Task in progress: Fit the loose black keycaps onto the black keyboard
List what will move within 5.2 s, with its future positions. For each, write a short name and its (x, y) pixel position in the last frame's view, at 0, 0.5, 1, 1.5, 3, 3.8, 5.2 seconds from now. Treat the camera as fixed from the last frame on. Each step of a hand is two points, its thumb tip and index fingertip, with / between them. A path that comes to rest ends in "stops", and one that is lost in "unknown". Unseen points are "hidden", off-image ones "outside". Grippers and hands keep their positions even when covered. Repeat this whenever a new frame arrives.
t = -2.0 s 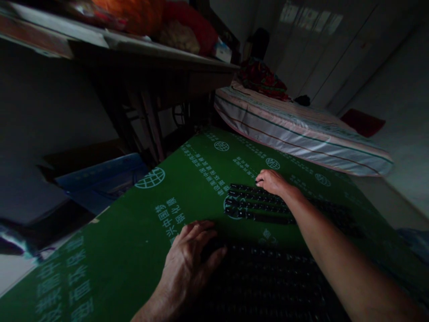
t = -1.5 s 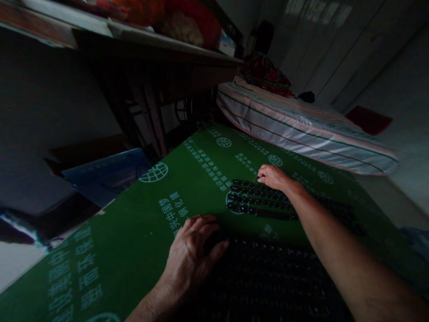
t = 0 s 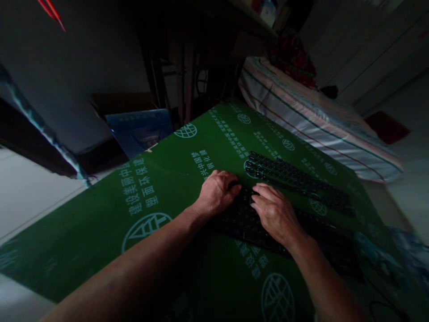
left hand: (239, 187)/(239, 183) (246, 196)/(241, 184) (250, 199)/(242, 183) (248, 200)/(241, 183) (251, 195)/(242, 180) (246, 198)/(246, 185) (246, 200)/(247, 182)
right hand: (255, 202)/(249, 201) (256, 202)/(249, 204) (255, 202)/(248, 199) (253, 209)/(246, 198) (269, 201)/(263, 193) (267, 199)/(260, 193) (277, 157)/(275, 155)

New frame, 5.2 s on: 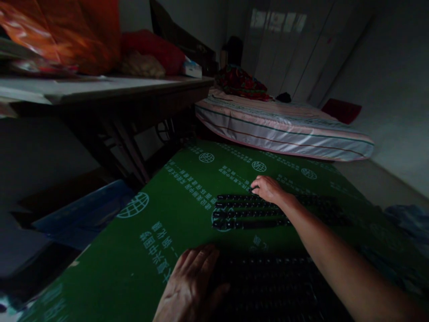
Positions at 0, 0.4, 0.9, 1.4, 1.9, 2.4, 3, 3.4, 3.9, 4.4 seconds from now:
black keycap: (251, 189) (250, 190) (250, 189) (247, 214) (242, 263) (237, 264) (237, 267) (237, 267) hidden hidden
left hand: (224, 283)/(220, 252) (221, 284)/(220, 252) (224, 283)/(221, 252) (228, 285)/(224, 253) (221, 286)/(224, 257) stops
right hand: (254, 191)/(251, 189) (251, 192)/(249, 191) (251, 192)/(251, 193) (247, 223)/(243, 223) (245, 283)/(238, 279) (242, 282)/(234, 277) (242, 282)/(234, 280) (243, 281)/(235, 279) (239, 294)/(231, 276) (237, 298)/(232, 275)

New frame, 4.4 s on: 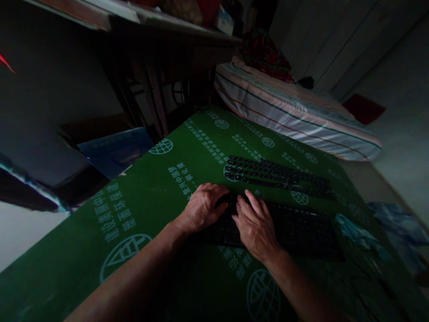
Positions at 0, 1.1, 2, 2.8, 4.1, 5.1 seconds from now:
black keycap: hidden hidden (262, 158) (262, 158) (258, 158) (246, 201)
left hand: (226, 204)/(230, 193) (227, 204)/(230, 193) (230, 206)/(229, 193) (230, 204)/(233, 192) (230, 206)/(233, 191) (235, 209)/(235, 194)
right hand: (235, 217)/(233, 205) (246, 211)/(243, 200) (239, 214)/(235, 207) (266, 160)/(263, 160) (259, 160)/(258, 160) (247, 207)/(244, 208)

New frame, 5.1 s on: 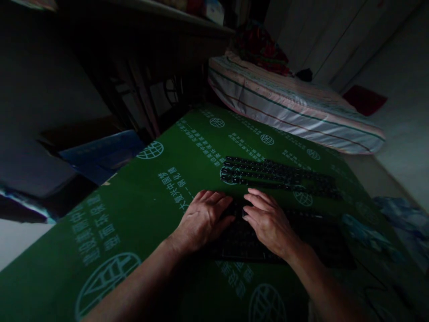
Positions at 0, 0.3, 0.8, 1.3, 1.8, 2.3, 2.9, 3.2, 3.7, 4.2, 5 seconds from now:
right hand: (246, 214)/(243, 215) (247, 218)/(242, 215) (246, 217)/(241, 214) (246, 217)/(241, 216) (246, 217)/(239, 214) (241, 228)/(238, 212) (243, 226)/(243, 214) (244, 226)/(242, 215) (245, 225)/(243, 211) (250, 222)/(247, 207) (274, 163)/(270, 162)

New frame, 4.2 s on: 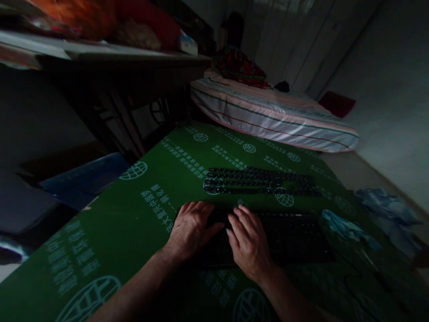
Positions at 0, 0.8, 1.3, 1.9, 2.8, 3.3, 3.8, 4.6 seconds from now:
black keycap: (249, 167) (249, 167) (248, 166) (247, 168) (240, 193) (234, 217) (232, 220) hidden
right hand: (232, 231)/(228, 217) (254, 171)/(251, 170) (249, 168)/(246, 166) (248, 170)/(247, 169) (245, 190)/(242, 190) (238, 223)/(234, 225) (236, 225)/(232, 226) (233, 232)/(229, 222)

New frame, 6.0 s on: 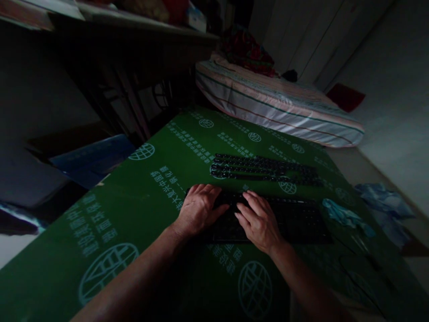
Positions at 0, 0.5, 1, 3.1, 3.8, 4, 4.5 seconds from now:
left hand: (227, 205)/(222, 194) (227, 203)/(221, 190) (227, 202)/(220, 189) (231, 197)/(220, 184) (227, 204)/(220, 190) (227, 206)/(221, 191) (235, 206)/(231, 194)
right hand: (239, 214)/(236, 206) (245, 207)/(244, 196) (264, 207)/(269, 196) (269, 203)/(270, 195) (267, 208)/(268, 199) stops

